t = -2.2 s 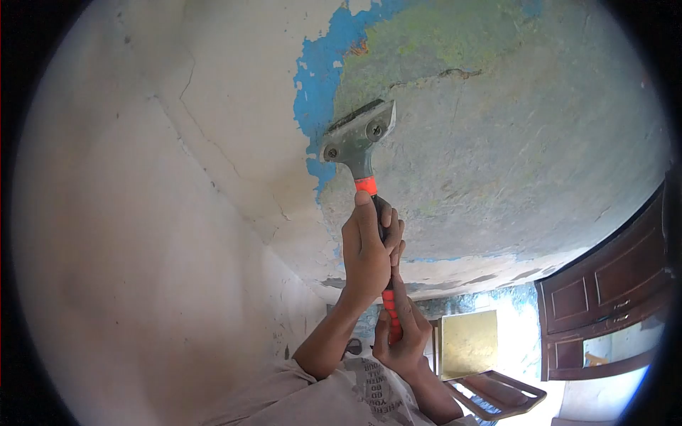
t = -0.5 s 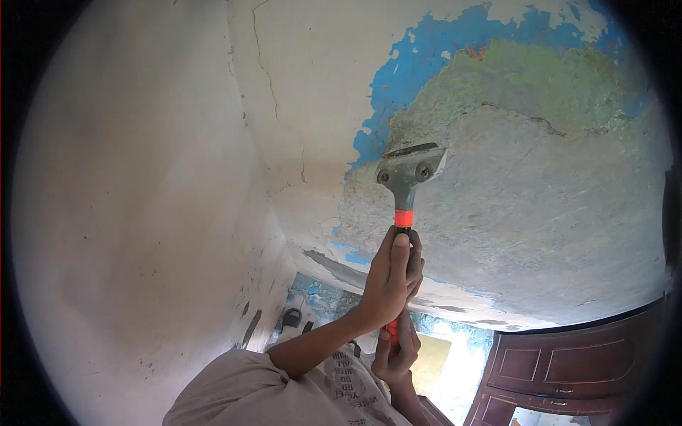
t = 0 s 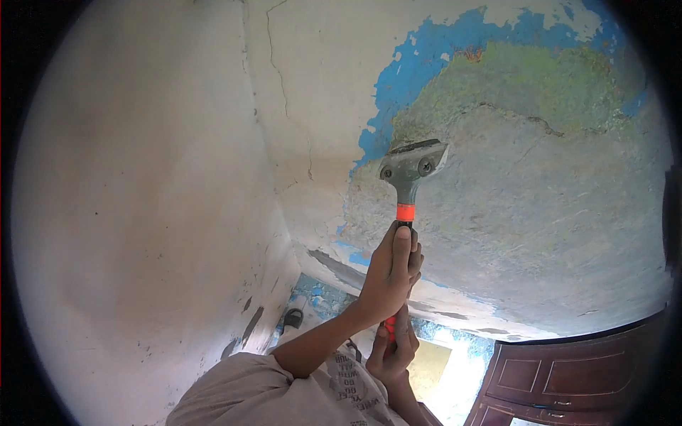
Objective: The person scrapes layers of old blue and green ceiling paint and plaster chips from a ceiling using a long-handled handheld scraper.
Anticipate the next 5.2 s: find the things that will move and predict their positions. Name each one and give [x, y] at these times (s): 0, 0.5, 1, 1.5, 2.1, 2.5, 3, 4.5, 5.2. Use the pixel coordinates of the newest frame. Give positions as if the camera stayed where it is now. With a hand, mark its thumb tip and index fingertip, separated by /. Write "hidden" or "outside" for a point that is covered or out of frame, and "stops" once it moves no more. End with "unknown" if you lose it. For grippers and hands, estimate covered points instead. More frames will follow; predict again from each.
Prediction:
metal scraper with orange and black handle: [406, 213] [410, 198] [405, 210] [406, 200] [406, 203] [406, 200] [405, 203] [405, 199] [407, 196]
left hand: [405, 227]/[415, 249] [412, 213]/[421, 239] [405, 226]/[412, 250] [406, 217]/[412, 244] [408, 217]/[412, 243] stops

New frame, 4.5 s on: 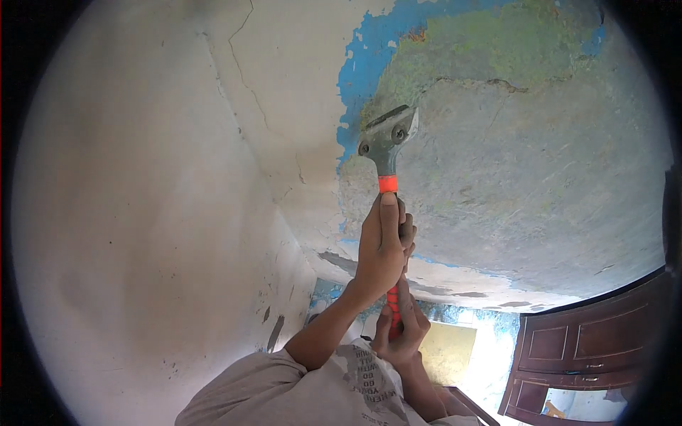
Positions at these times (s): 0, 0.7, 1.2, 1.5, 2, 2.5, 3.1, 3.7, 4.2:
metal scraper with orange and black handle: [388, 184] [389, 181] [388, 176] [390, 180] [387, 169] [386, 179] [389, 184] [391, 182] [390, 167]
left hand: [388, 195]/[400, 222] [390, 194]/[403, 220] [391, 190]/[405, 219] [393, 192]/[403, 221] [389, 180]/[405, 211] [387, 188]/[396, 217] [388, 192]/[397, 219] [391, 191]/[399, 219] [389, 177]/[398, 206]
right hand: [390, 310]/[402, 276] [393, 308]/[406, 273] [394, 307]/[406, 272] [393, 305]/[406, 270] [396, 305]/[409, 269] [385, 304]/[401, 270] [379, 303]/[397, 273] stops

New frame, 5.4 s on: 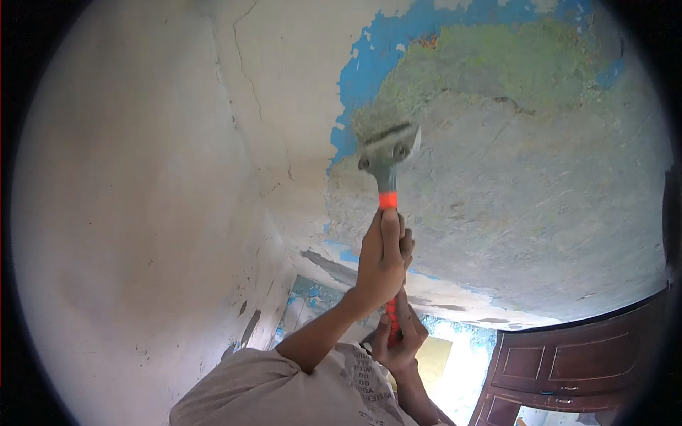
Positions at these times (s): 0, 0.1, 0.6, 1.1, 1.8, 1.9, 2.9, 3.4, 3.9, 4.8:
metal scraper with orange and black handle: [388, 200] [385, 194] [365, 171] [381, 204] [381, 196] [380, 191] [371, 185] [383, 206] stops
left hand: [388, 206]/[400, 232] [384, 200]/[398, 225] [366, 178]/[382, 208] [378, 208]/[391, 233] [381, 204]/[394, 229] [380, 200]/[395, 227] [370, 194]/[386, 221] [380, 211]/[395, 236] [379, 209]/[393, 233] [384, 211]/[399, 235]
right hand: [389, 316]/[401, 286] [389, 315]/[401, 282] [381, 302]/[390, 267] [377, 315]/[391, 286] [385, 315]/[397, 282] [387, 317]/[399, 281] [381, 314]/[391, 278] [385, 318]/[397, 287] [386, 320]/[395, 288] [391, 319]/[403, 285]

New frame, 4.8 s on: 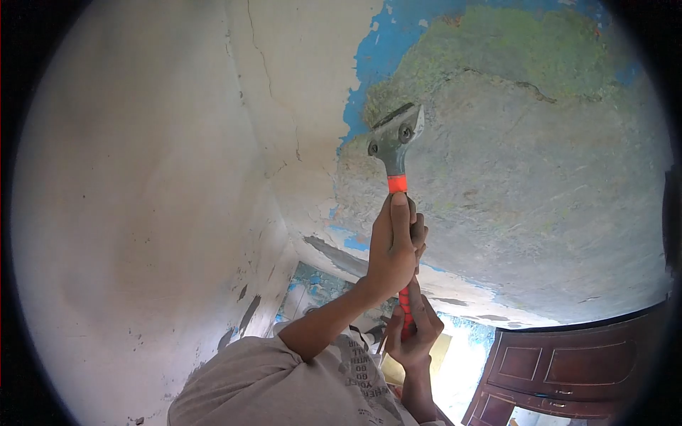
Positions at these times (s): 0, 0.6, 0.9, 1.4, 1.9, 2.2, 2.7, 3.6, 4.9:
metal scraper with orange and black handle: [397, 184] [381, 163] [384, 162] [393, 180] [388, 173] [386, 167] [393, 172] [394, 187] [393, 209]
left hand: [398, 193]/[411, 220] [381, 176]/[398, 205] [384, 173]/[401, 203] [392, 187]/[405, 215] [387, 180]/[399, 210] [386, 176]/[400, 207] [391, 177]/[403, 209] [391, 191]/[404, 218] [394, 217]/[398, 237]
right hand: [398, 309]/[413, 273] [394, 304]/[402, 265] [393, 303]/[407, 263] [391, 311]/[406, 275] [382, 310]/[399, 275] [380, 307]/[401, 271] [380, 311]/[401, 274] [384, 311]/[403, 276] [374, 306]/[387, 283]

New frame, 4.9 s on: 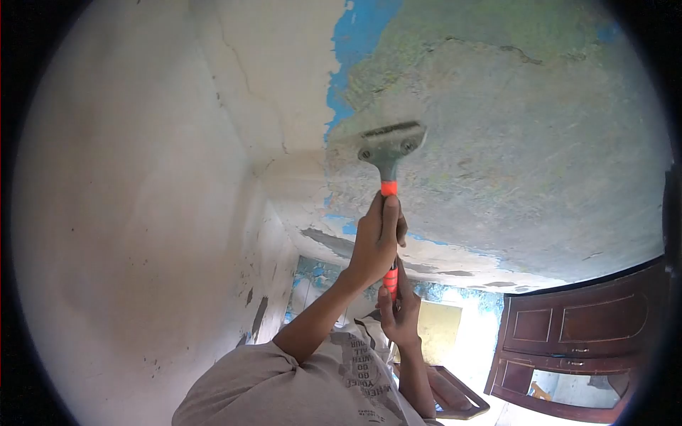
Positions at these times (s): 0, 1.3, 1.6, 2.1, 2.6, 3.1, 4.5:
metal scraper with orange and black handle: [389, 189] [342, 174] stops
left hand: [393, 196]/[399, 216] [303, 249]/[305, 263] [304, 258]/[307, 266] [298, 262]/[298, 266] [300, 257]/[298, 262] [295, 259]/[292, 265] [304, 255]/[304, 258]
right hand: [385, 289]/[394, 264] [337, 158]/[322, 181] [333, 163]/[322, 189] [332, 162]/[320, 190] [335, 155]/[325, 187] stops

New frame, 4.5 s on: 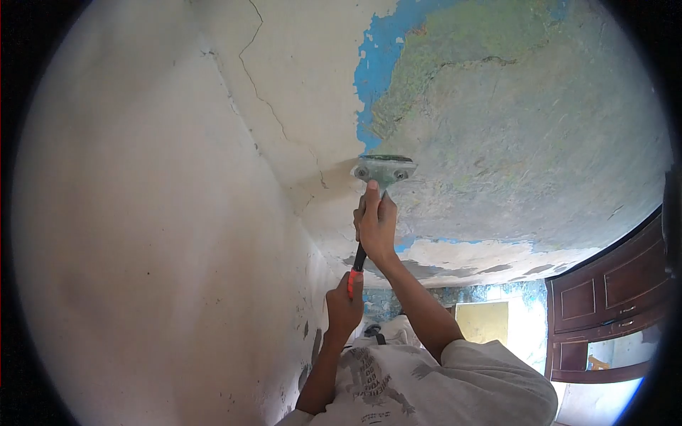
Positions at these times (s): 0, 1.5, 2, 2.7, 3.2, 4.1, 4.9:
metal scraper with orange and black handle: [379, 196] [382, 195] [381, 194] [385, 175] [381, 195] stops
right hand: [373, 180]/[369, 210] [372, 180]/[369, 209] [372, 172]/[370, 202] [374, 162]/[372, 193] [373, 173]/[368, 200] stops

